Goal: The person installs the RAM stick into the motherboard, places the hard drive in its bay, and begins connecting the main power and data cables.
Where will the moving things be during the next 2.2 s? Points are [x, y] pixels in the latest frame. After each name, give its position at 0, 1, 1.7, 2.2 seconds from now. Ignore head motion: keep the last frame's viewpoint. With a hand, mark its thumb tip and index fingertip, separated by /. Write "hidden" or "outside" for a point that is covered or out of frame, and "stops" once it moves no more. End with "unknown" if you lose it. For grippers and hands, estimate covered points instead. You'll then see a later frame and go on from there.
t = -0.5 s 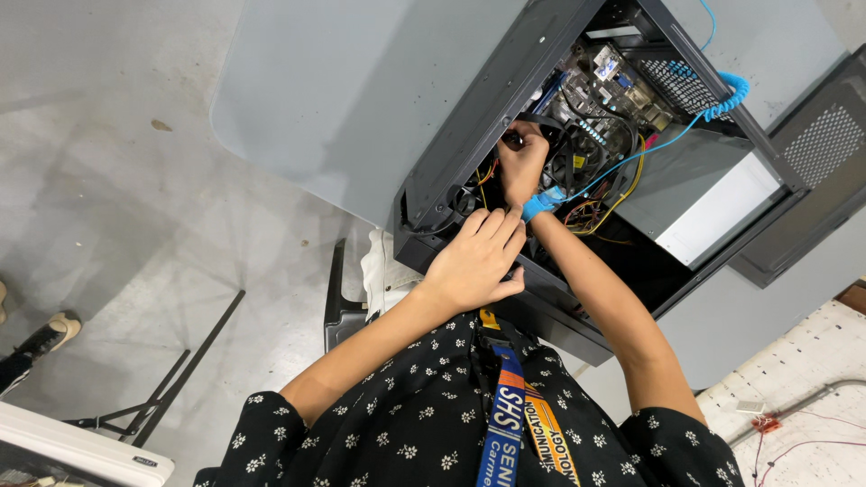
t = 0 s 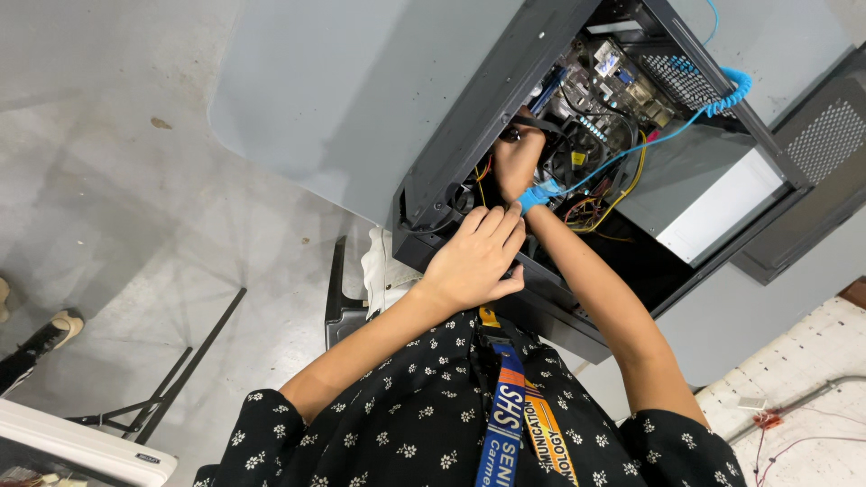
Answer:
right hand: [479, 121]/[489, 121] [491, 126]/[517, 123] [502, 114]/[501, 115] [516, 122]/[515, 104]

